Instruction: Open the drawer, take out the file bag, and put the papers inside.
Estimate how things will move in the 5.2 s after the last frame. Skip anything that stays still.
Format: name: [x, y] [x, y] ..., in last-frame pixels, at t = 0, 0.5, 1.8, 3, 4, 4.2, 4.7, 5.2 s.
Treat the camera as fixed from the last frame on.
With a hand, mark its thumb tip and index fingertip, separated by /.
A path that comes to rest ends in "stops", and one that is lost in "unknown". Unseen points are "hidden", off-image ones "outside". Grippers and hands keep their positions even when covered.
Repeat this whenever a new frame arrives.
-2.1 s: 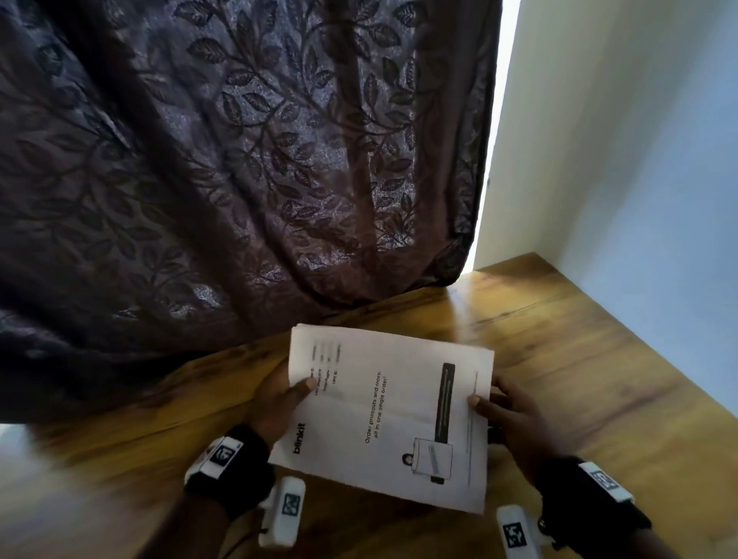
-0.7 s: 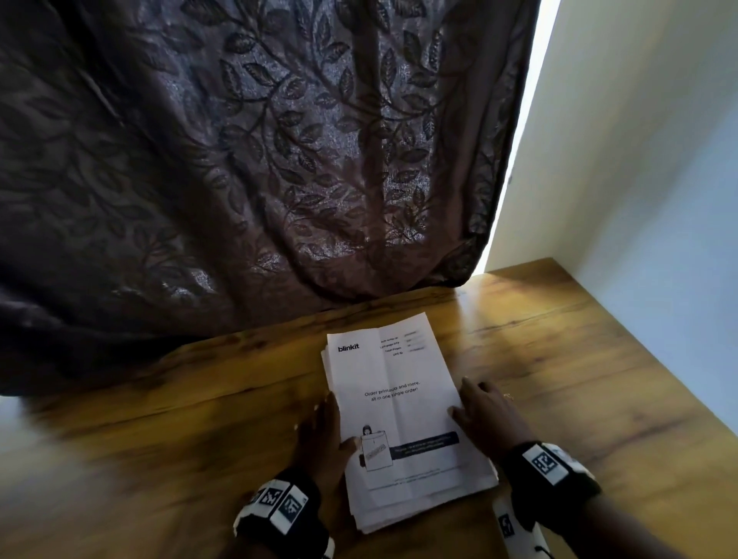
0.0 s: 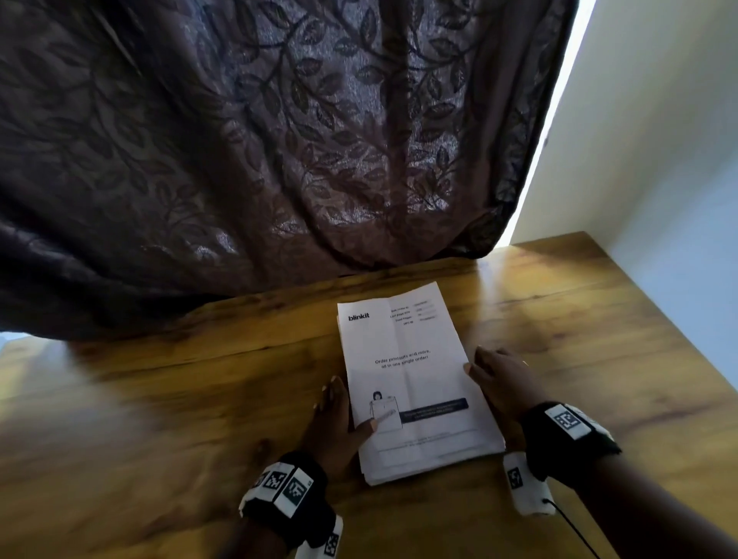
white and yellow Blinkit file bag: hidden hidden hidden outside outside outside outside [585, 514]
wooden desk drawer: hidden hidden [557, 552] outside stops
left hand: [379, 417]/[337, 374] [356, 502]/[339, 456] outside outside outside outside outside outside/[481, 538]
right hand: [466, 369]/[483, 378] [490, 467]/[496, 437] outside outside outside outside outside [727, 492]/[717, 469]

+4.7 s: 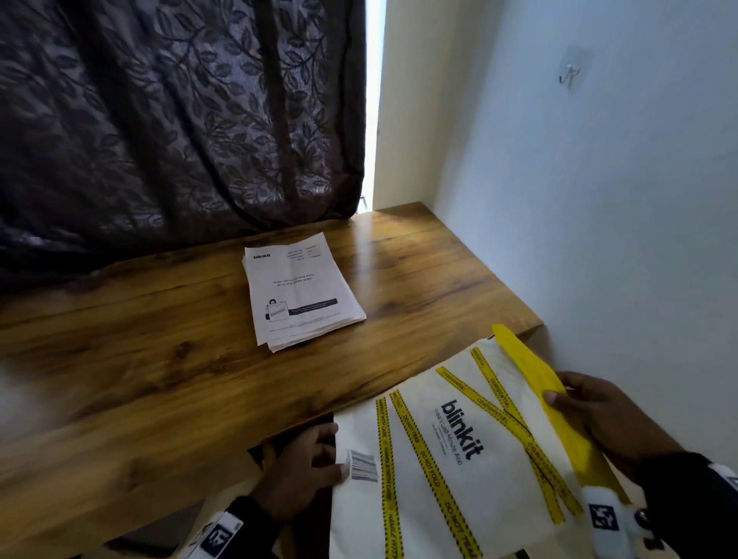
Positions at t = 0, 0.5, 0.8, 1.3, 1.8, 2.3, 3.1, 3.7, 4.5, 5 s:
stack of white printed papers: [300, 290] [300, 290] [300, 290] [300, 290] [300, 290] [300, 290] [300, 290] [300, 290] [297, 273] [299, 274]
white and yellow Blinkit file bag: [455, 455] [396, 322] [372, 318] stops
wooden desk drawer: [306, 507] [306, 507] [306, 507] [306, 507] [448, 463] [433, 443] [446, 369] hidden hidden hidden
left hand: [352, 475]/[343, 434] [334, 351]/[333, 319] [316, 341]/[311, 325] [370, 418]/[361, 401] outside/[414, 539] [388, 540]/[412, 518] [367, 419]/[336, 364] [283, 334]/[252, 313] [279, 301]/[269, 306] [278, 318]/[273, 320]
right hand: [540, 404]/[533, 392] [464, 294]/[463, 289] [435, 290]/[435, 281] [465, 346]/[456, 330] [477, 557]/[447, 527] [453, 515]/[428, 480] [388, 409]/[372, 352] [326, 320]/[308, 291] [325, 330]/[295, 296] [326, 331]/[297, 297]

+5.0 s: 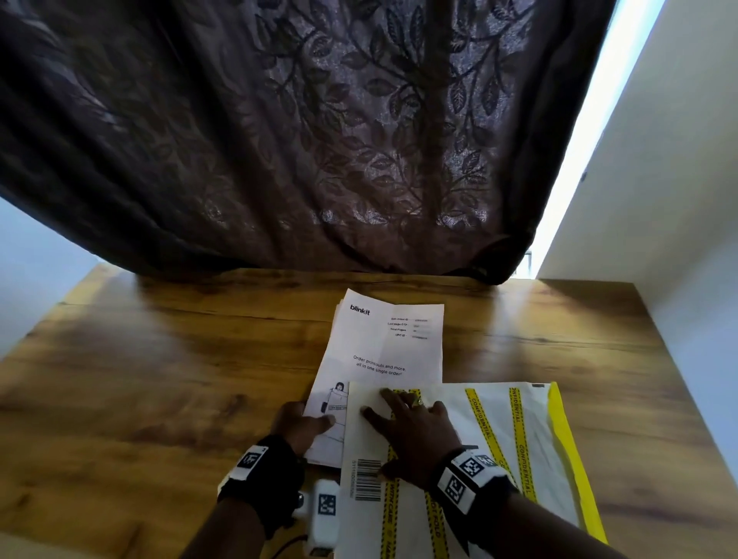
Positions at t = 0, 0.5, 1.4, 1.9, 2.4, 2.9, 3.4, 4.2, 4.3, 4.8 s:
stack of white printed papers: [379, 369] [298, 330] [276, 324] [265, 311] [272, 297] [261, 304] [408, 404] [490, 473] [498, 466] [537, 463]
white and yellow Blinkit file bag: [464, 467] [464, 467] [464, 467] [464, 467] [464, 467] [464, 467] [464, 467] [358, 432] [355, 430] [342, 418]
left hand: [334, 417]/[329, 414] [235, 314]/[238, 295] [213, 327]/[217, 309] [203, 322]/[203, 309] [218, 333]/[214, 316] [198, 320]/[204, 305] [334, 386]/[342, 377] [307, 454]/[317, 380] [292, 443]/[310, 375] [350, 395]/[360, 373]
right hand: [379, 474]/[364, 403] [358, 365]/[380, 313] [341, 312]/[349, 304] [332, 307]/[338, 298] [326, 318]/[337, 301] [337, 299]/[339, 293] [497, 405]/[493, 394] [583, 474]/[578, 462] [592, 474]/[589, 464] [641, 482]/[638, 470]

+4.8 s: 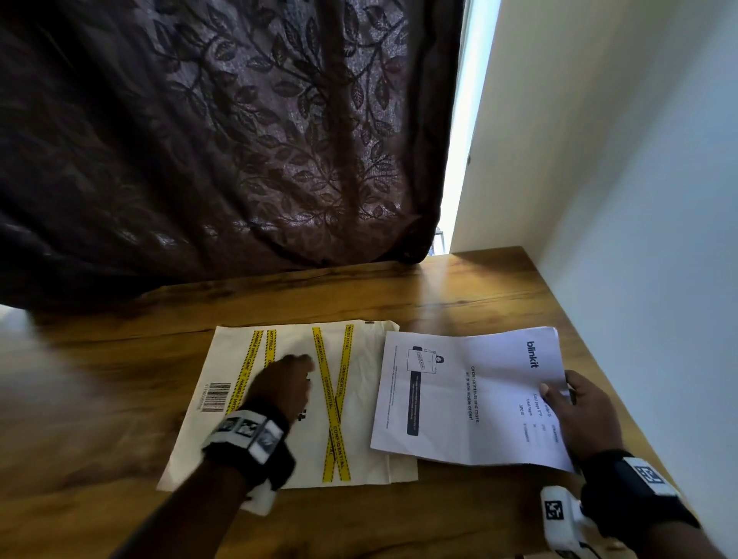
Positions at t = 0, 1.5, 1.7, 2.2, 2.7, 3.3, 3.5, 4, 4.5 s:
stack of white printed papers: [470, 399] [473, 401] [479, 396] [457, 370] [442, 367] [435, 368] [433, 374] [423, 381] [395, 402]
white and yellow Blinkit file bag: [297, 403] [288, 395] [282, 397] [282, 398] [285, 405] [282, 402] [276, 405] [262, 408] [250, 435]
left hand: [302, 380]/[308, 358] [359, 381]/[351, 394] [355, 380]/[348, 389] [362, 411]/[362, 400] [360, 399]/[358, 395] [339, 395]/[339, 381] [359, 411]/[367, 401] [338, 438]/[343, 408] [346, 405]/[335, 365]
right hand: [544, 390]/[540, 381] [534, 367]/[529, 358] [539, 354]/[531, 343] [513, 332]/[506, 324] [506, 341]/[500, 330] [500, 344]/[496, 337] [498, 350]/[492, 343] [488, 356]/[482, 350] [446, 379]/[438, 377]

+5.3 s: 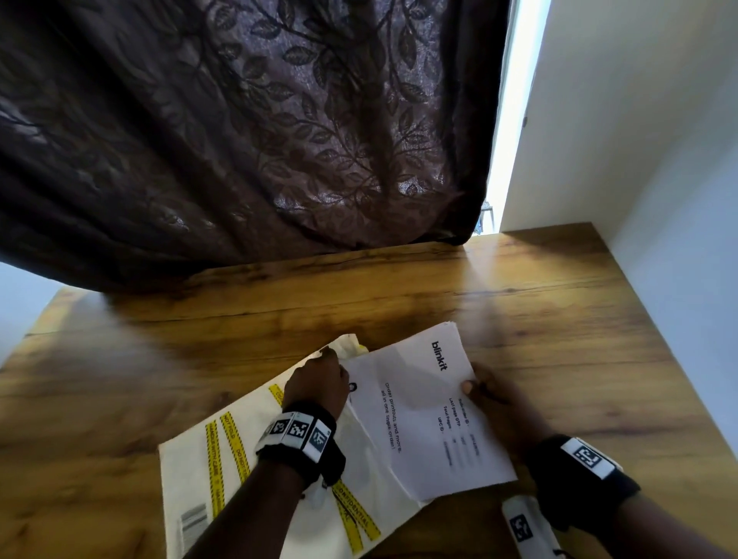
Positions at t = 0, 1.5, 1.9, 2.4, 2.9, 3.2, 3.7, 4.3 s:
white and yellow Blinkit file bag: [283, 473] [318, 403] [330, 412] [327, 387] [361, 391] [360, 387] [365, 394] [356, 400]
left hand: [343, 362]/[335, 365] [398, 385]/[390, 393] [342, 374]/[347, 373] [315, 395]/[308, 349] [326, 414]/[315, 408] [286, 336]/[276, 294] [314, 315]/[320, 298] [311, 322]/[320, 314]
right hand: [463, 384]/[449, 373] [400, 417]/[395, 420] [414, 386]/[403, 372] [382, 409]/[378, 378] [382, 347]/[387, 329] [399, 316]/[404, 272] [394, 304]/[388, 282] [409, 307]/[369, 300]

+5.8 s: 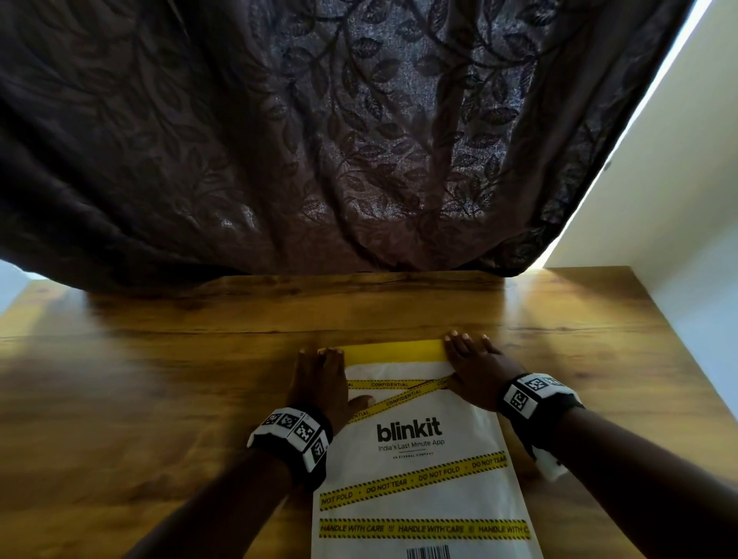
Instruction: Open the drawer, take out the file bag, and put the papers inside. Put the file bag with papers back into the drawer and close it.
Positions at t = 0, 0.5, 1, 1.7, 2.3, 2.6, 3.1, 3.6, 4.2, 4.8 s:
white and yellow Blinkit file bag: [411, 447] [396, 428] [398, 367] [404, 377] stops
left hand: [374, 393]/[339, 346] [376, 378]/[359, 332] [394, 426]/[410, 382] [401, 477]/[399, 428] outside outside outside outside outside outside
right hand: [444, 378]/[446, 335] [431, 395]/[453, 339] [466, 425]/[507, 394] [492, 504]/[497, 456] outside outside outside outside outside outside

